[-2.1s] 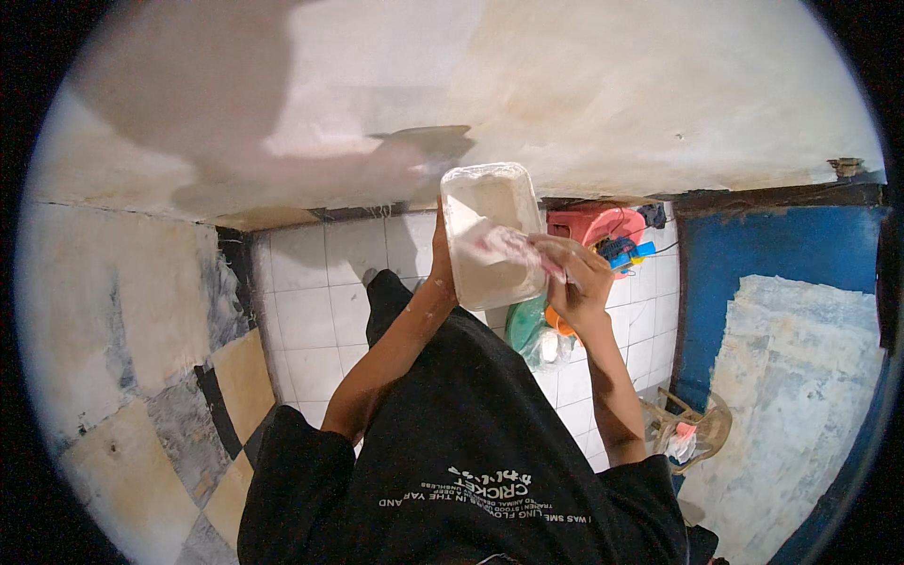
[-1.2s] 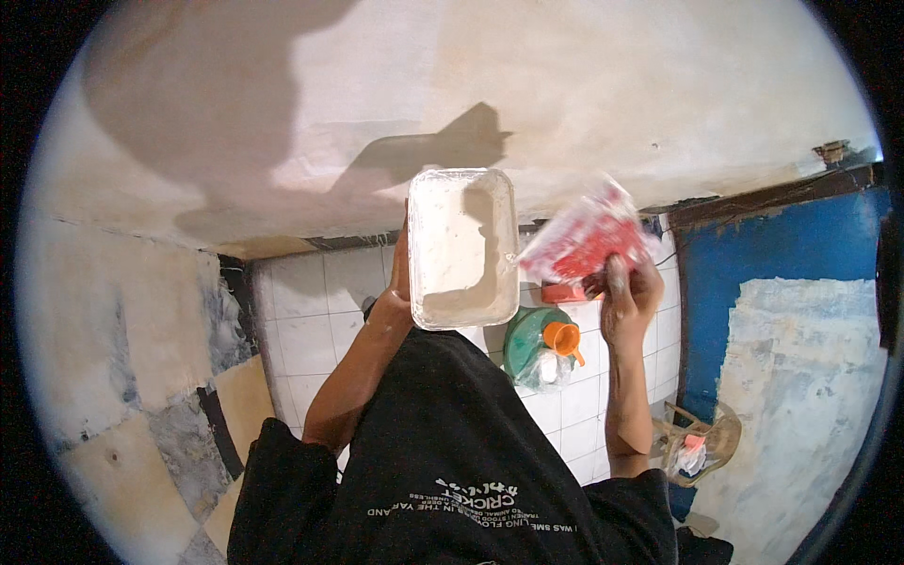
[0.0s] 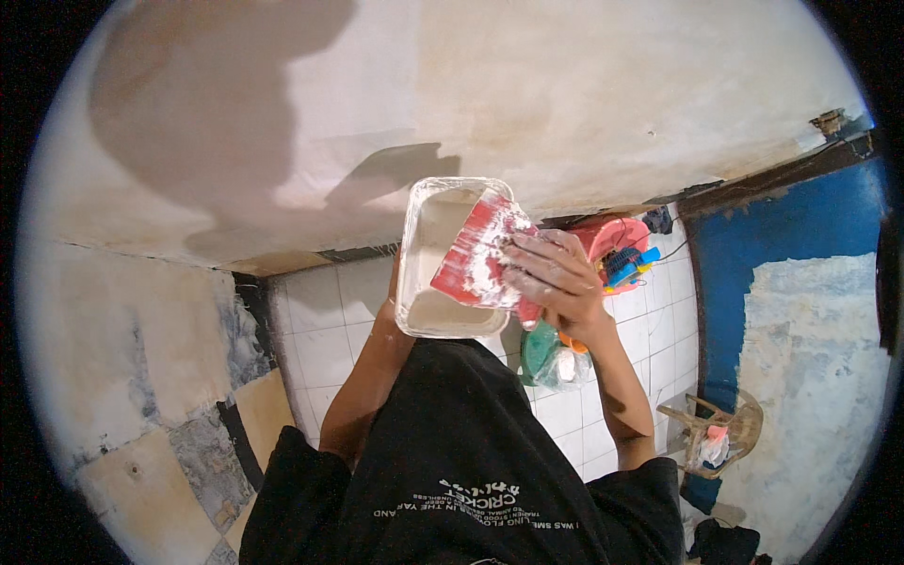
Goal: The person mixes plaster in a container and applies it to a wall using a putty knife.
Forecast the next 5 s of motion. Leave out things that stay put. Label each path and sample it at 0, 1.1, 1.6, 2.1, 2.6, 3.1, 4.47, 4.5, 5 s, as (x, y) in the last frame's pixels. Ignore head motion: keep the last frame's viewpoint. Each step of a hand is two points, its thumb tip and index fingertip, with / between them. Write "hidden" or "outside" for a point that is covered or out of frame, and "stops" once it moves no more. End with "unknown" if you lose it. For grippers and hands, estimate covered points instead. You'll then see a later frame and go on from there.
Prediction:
white rectangular plaster container: (452, 258) (440, 256) (438, 260) (444, 262) (451, 266) (456, 258) (454, 269) (455, 270) (467, 277)
red putty knife: (487, 257) (482, 255) (501, 278) (549, 170) (531, 203) (521, 247) (531, 181) (530, 183) (540, 187)
left hand: (414, 231)/(453, 224) (397, 235)/(431, 223) (402, 249)/(433, 240) (401, 234)/(439, 225) (416, 232)/(451, 228) (416, 220)/(450, 216) (404, 218)/(455, 216) (407, 221)/(454, 218) (419, 225)/(466, 226)
right hand: (543, 282)/(528, 268) (514, 224)/(505, 251) (529, 257)/(518, 280) (579, 195)/(582, 181) (560, 215)/(565, 208) (549, 256)/(552, 246) (564, 203)/(572, 203) (563, 204)/(571, 204) (566, 213)/(578, 217)

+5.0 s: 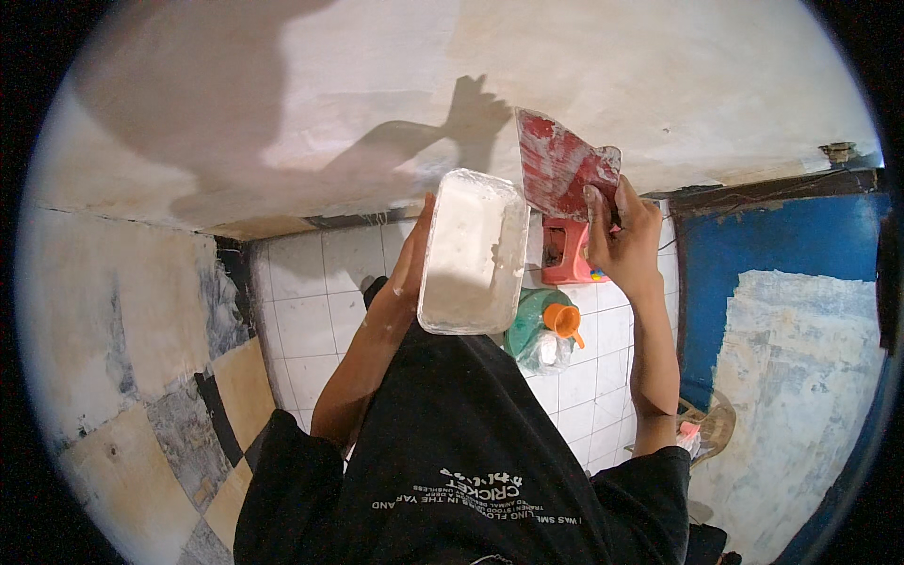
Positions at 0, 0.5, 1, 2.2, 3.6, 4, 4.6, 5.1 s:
red putty knife: (565, 169) (560, 193) (569, 205) (571, 180) (567, 209) (568, 230) (565, 226) (557, 262)
right hand: (588, 199)/(600, 204) (587, 214)/(590, 211) (593, 224)/(589, 223) (593, 205)/(599, 207) (591, 233)/(597, 235) (586, 255)/(594, 261) (580, 254)/(588, 256) (573, 288)/(579, 277)

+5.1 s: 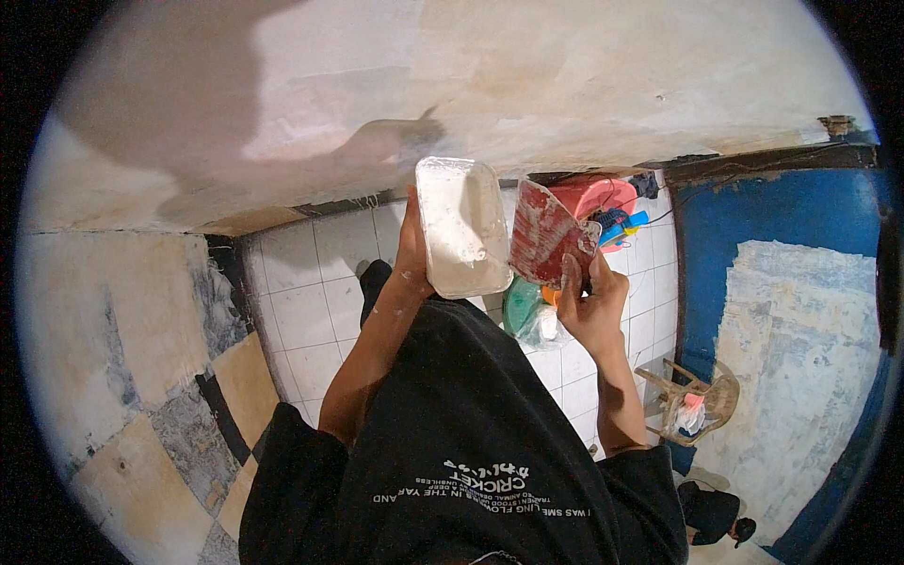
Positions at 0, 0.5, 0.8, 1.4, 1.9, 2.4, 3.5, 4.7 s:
white rectangular plaster container: (463, 229) (465, 235) (464, 235) (480, 243) (474, 235) (492, 243) (478, 234) (480, 231)
red putty knife: (548, 236) (526, 210) (520, 191) (533, 226) (513, 242) (507, 239) (499, 207) (487, 208)
left hand: (407, 186)/(457, 178) (409, 192)/(461, 186) (406, 197)/(454, 189) (429, 195)/(477, 194) (418, 206)/(474, 189) (432, 218)/(482, 205) (426, 222)/(463, 196) (432, 219)/(466, 194)
right hand: (566, 263)/(571, 251) (544, 254)/(554, 250) (542, 243)/(552, 234) (560, 249)/(569, 244) (535, 271)/(544, 259) (518, 270)/(523, 269) (507, 251)/(510, 237) (495, 250)/(499, 242)

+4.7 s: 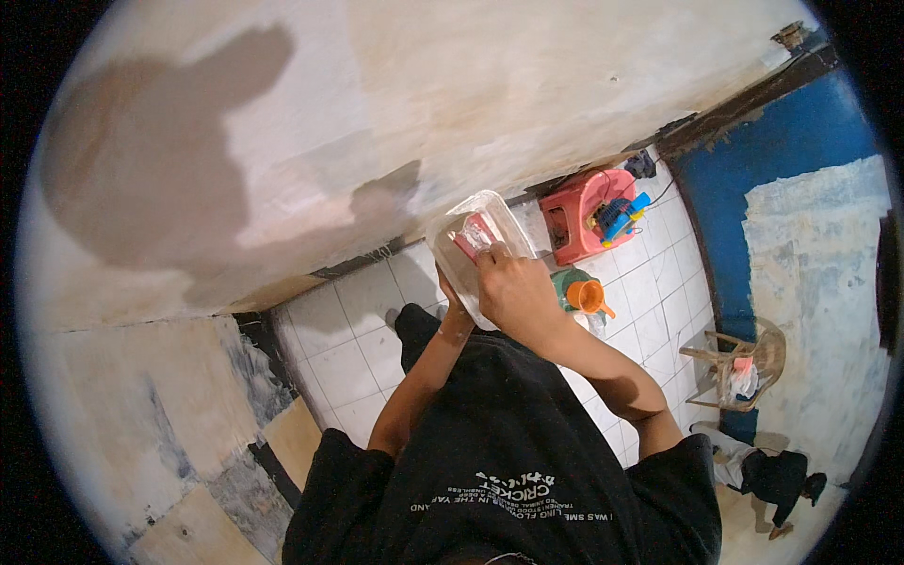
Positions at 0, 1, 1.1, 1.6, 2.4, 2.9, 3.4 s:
white rectangular plaster container: (482, 258) (480, 291) (478, 293) (464, 312) (479, 272) (509, 224) (503, 199)
red putty knife: (476, 237) (495, 266) (493, 270) (469, 304) (479, 279) (512, 222) (539, 178)
left hand: (435, 258)/(460, 228) (423, 280)/(452, 252) (423, 282)/(453, 254) (414, 292)/(457, 267) (430, 254)/(472, 235) (463, 215)/(493, 194) (467, 189)/(501, 173)
right hand: (493, 274)/(494, 265) (507, 260)/(520, 265) (503, 261)/(520, 271) (487, 288)/(508, 300) (490, 275)/(508, 283) (521, 219)/(531, 225) (558, 190)/(552, 188)

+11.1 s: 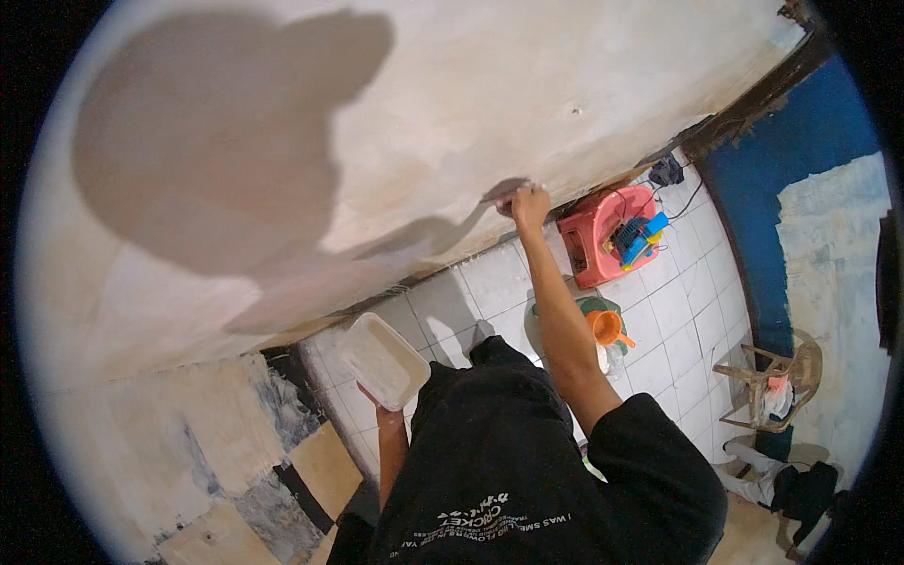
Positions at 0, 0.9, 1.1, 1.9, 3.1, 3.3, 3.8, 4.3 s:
white rectangular plaster container: hidden hidden hidden (350, 393) (352, 412) (353, 414) (347, 411) (362, 401)
red putty knife: (506, 198) (478, 256) (439, 201) (323, 429) (331, 432) (345, 420) (331, 430) (328, 429)
right hand: (523, 180)/(518, 190) (484, 243)/(477, 252) (457, 174)/(444, 195) (334, 434)/(350, 435) (335, 421)/(345, 425) (352, 413)/(360, 414) (336, 425)/(347, 428) (331, 422)/(340, 421)

